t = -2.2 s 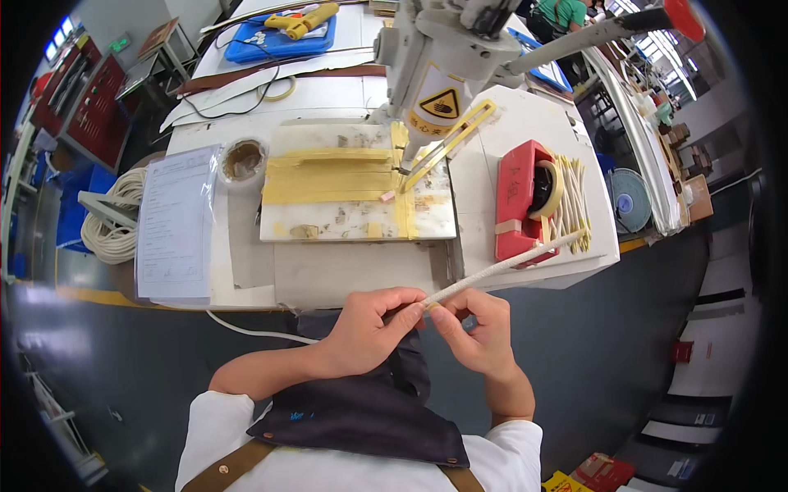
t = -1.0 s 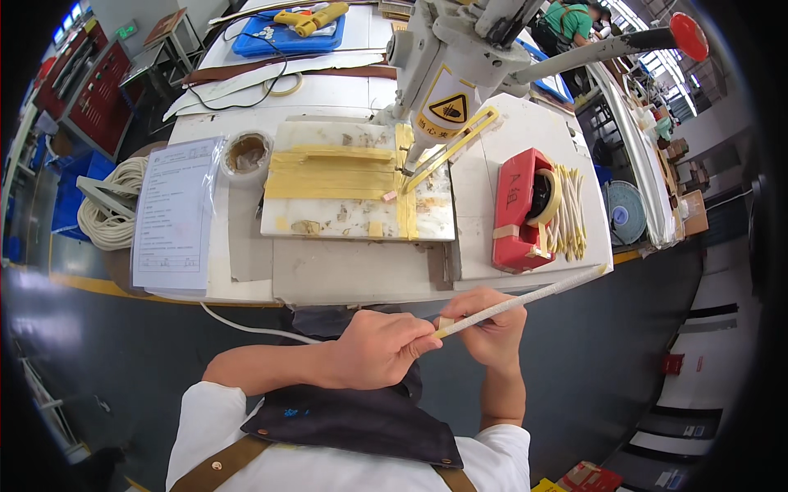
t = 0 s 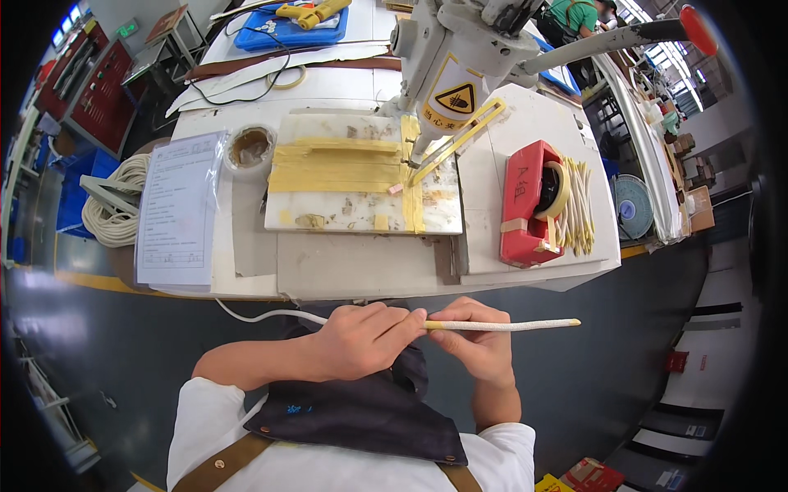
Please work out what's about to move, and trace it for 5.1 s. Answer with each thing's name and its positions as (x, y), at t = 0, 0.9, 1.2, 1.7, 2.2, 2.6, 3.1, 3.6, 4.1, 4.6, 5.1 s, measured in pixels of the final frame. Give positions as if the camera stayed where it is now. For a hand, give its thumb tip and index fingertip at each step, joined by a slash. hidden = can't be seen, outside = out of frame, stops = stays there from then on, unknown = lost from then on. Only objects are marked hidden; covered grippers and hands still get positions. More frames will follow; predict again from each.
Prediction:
long white cord: (437, 325) (432, 319) (430, 315) (403, 265) (384, 223) (373, 196) (379, 196) (383, 193) (389, 190) (386, 192) (356, 186)
press lever with red knob: (609, 41) (609, 41) (609, 41) (609, 41) (609, 41) (609, 41) (609, 41) (609, 41) (609, 41) (602, 104) (625, 59)
strip of yellow masking tape: (433, 325) (434, 313) (428, 316) (414, 259) (393, 217) (382, 190) (386, 190) (396, 185) (406, 179) (400, 183) hidden
left hand: (415, 330)/(419, 314) (422, 330)/(417, 331) (419, 325)/(412, 322) (386, 269)/(394, 274) (369, 238)/(367, 230) (361, 208)/(358, 207) (356, 214)/(366, 200) (354, 218)/(371, 199) (360, 218)/(376, 199) (359, 220)/(374, 201) (349, 201)/(348, 187)
right hand: (433, 340)/(434, 318) (431, 321)/(438, 297) (427, 328)/(425, 311) (465, 233)/(450, 226) (458, 173)/(463, 159) (435, 153)/(454, 138) (437, 157)/(454, 146) (439, 157)/(456, 145) (660, 92)/(640, 66) (723, 201)/(699, 216) unknown

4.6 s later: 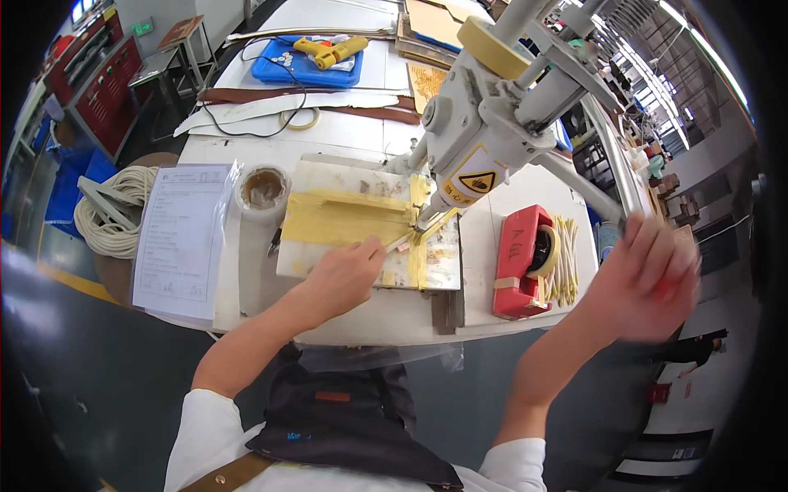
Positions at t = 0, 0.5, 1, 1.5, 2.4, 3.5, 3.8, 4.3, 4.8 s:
long white cord: (392, 246) (364, 238) (358, 236) (355, 234) (353, 232) (305, 272) (304, 251) (301, 249) (296, 247)
press lever with red knob: (601, 204) (628, 161) (608, 133) stops
short white cord piece with taped ends: hidden (440, 208) (457, 197) (453, 206) (571, 265) hidden hidden hidden hidden
left hand: (364, 271)/(380, 254) (356, 253)/(356, 239) (354, 247)/(351, 242) (350, 246)/(346, 240) (343, 243)/(342, 238) (275, 279)/(276, 266) (272, 257)/(271, 247) (270, 251)/(271, 245) (250, 253)/(252, 251)
right hand: (692, 269)/(670, 282) (707, 166)/(686, 144) (431, 239)/(427, 218) (433, 245)/(430, 236) (585, 223)/(580, 217) (398, 281)/(400, 271) (392, 267)/(400, 259) (397, 268)/(402, 264) (509, 288)/(521, 268)

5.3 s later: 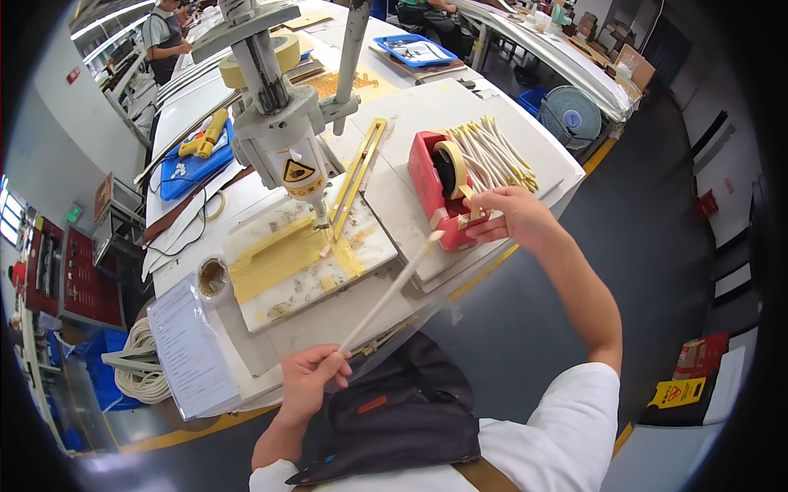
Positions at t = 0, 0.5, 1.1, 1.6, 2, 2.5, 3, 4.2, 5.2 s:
long white cord: (367, 322) (390, 308) (393, 306) (394, 314) (401, 333) (408, 338) (415, 346) (407, 343) (371, 319)
strip of yellow masking tape: (470, 197) (477, 224) (411, 329) (390, 322) (396, 340) (402, 343) (414, 345) (405, 345) (369, 321)
left hand: (338, 354)/(346, 354) (363, 338)/(373, 336) (379, 324)/(389, 318) (386, 333)/(384, 319) (388, 330)/(398, 347) (406, 350)/(391, 346) (402, 352)/(415, 379) (392, 352)/(400, 361) (361, 335)/(367, 330)
right hand: (476, 195)/(470, 204) (482, 234)/(478, 247) (416, 326)/(429, 324) (394, 325)/(409, 325) (404, 343)/(414, 332) (412, 332)/(405, 324) (411, 339)/(401, 293) (407, 344)/(407, 338) (388, 285)/(376, 291)

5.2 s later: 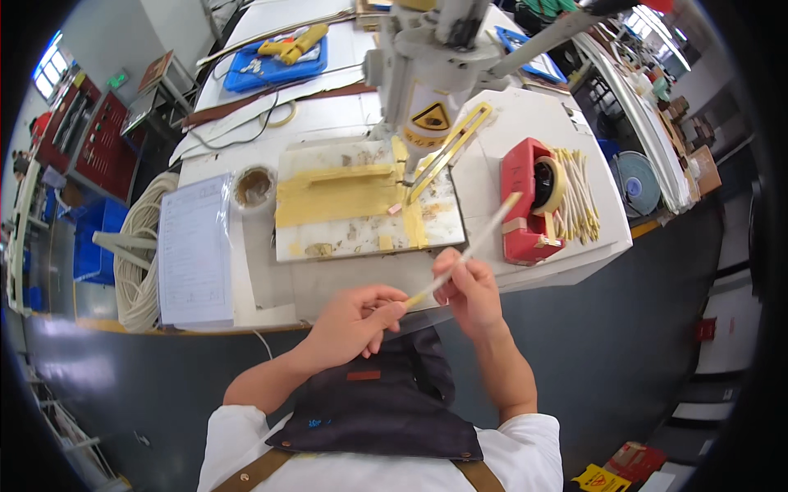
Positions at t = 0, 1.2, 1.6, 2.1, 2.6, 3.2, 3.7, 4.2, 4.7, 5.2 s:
long white cord: (419, 298) (381, 216) (387, 215) (387, 211) (387, 211) (366, 211) (362, 208) (353, 206) (359, 204) (401, 287)
press lever with red knob: (569, 25) (569, 25) (569, 25) (569, 25) (561, 31) (588, 50) (550, 34) stops
short white cord piece with taped ends: hidden hidden hidden hidden hidden (437, 165) (443, 158) (455, 172) (582, 194) hidden
strip of yellow masking tape: (415, 299) (387, 210) (395, 208) (398, 203) (398, 202) hidden hidden hidden hidden hidden
left hand: (402, 310)/(406, 306) (366, 236)/(370, 225) (369, 236)/(375, 224) (375, 229)/(380, 221) (375, 228)/(377, 220) (367, 219)/(367, 206) (363, 216)/(358, 200) (355, 215)/(352, 198) (358, 214)/(355, 198) (387, 295)/(389, 283)
right hand: (451, 271)/(435, 271) (437, 162)/(443, 162) (444, 168)/(453, 153) (450, 159)/(457, 144) unknown

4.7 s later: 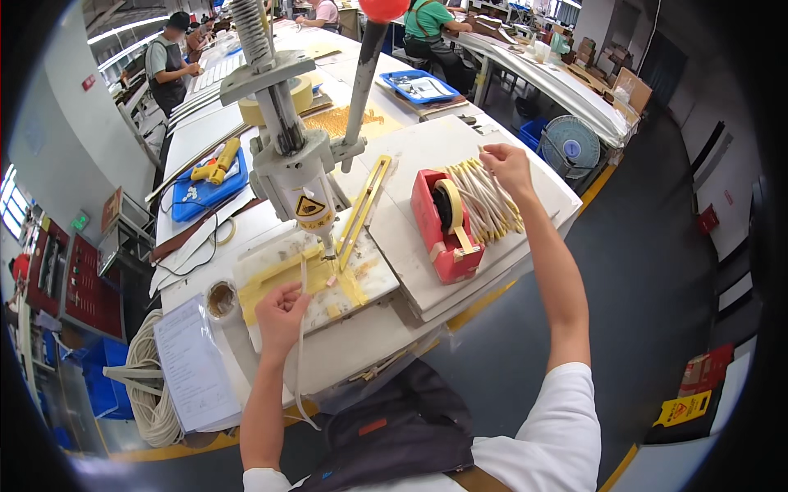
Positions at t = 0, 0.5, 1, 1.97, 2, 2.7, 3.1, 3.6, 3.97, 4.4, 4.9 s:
long white cord: (304, 289) (354, 342) (266, 335) (266, 329) (267, 326) (352, 364) (371, 348) (376, 339) (387, 349) (386, 353) (401, 366)
strip of yellow masking tape: hidden hidden hidden hidden hidden (460, 236) (478, 261) (478, 267) (406, 358) (383, 364) (395, 372)
left hand: (306, 297)/(299, 285) (349, 353)/(347, 343) (243, 352)/(240, 348) (245, 346)/(244, 341) (245, 346)/(244, 341) (327, 388)/(330, 384) (354, 370)/(358, 366) (362, 358)/(365, 353) (374, 365)/(376, 356) (373, 369)/(372, 355) (381, 368)/(384, 370)
right hand: (481, 154)/(483, 147) (372, 337)/(363, 320) (332, 304)/(335, 294) (334, 303)/(335, 295) (334, 303)/(335, 295) (462, 234)/(466, 245) (481, 247)/(472, 255) (475, 268)/(475, 276) (410, 358)/(415, 355) (384, 369)/(391, 364) (394, 377)/(403, 372)

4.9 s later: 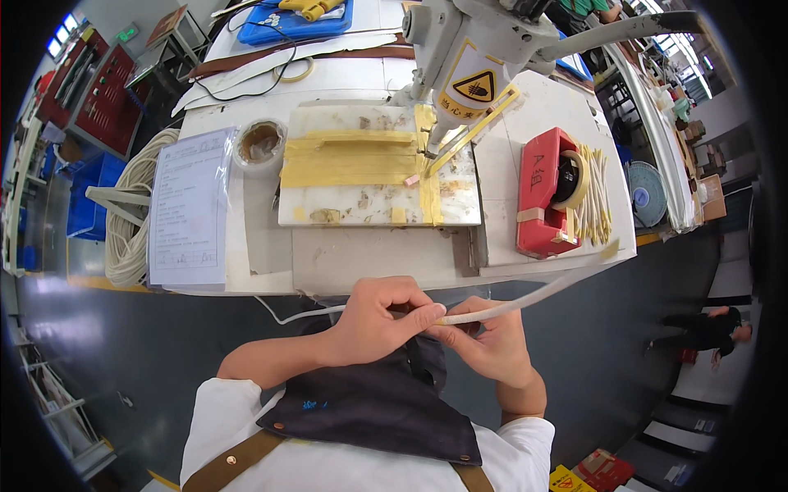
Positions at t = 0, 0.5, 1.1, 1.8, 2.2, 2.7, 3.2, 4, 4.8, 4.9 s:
long white cord: (453, 320) (456, 311) (454, 324) (447, 309) (446, 309) (444, 287) (451, 292) (396, 200) (395, 186) (398, 183)
strip of yellow masking tape: (440, 321) (445, 314) (449, 323) (440, 309) (440, 311) (439, 291) (446, 294) (397, 198) (403, 181) (403, 179)
left hand: (436, 313)/(435, 316) (443, 321)/(437, 309) (441, 328)/(443, 349) (422, 321)/(428, 307) (431, 307)/(424, 330) (427, 292)/(429, 311) (437, 299)/(431, 312) (378, 218)/(376, 212) (377, 204)/(386, 195) (381, 203)/(389, 192)
right hand: (437, 327)/(446, 325) (461, 308)/(458, 295) (449, 308)/(447, 295) (442, 316)/(443, 302) (437, 314)/(441, 307) (443, 295)/(445, 282) (470, 282)/(455, 289) (465, 156)/(466, 146) (456, 141)/(464, 141) (456, 141)/(464, 141)

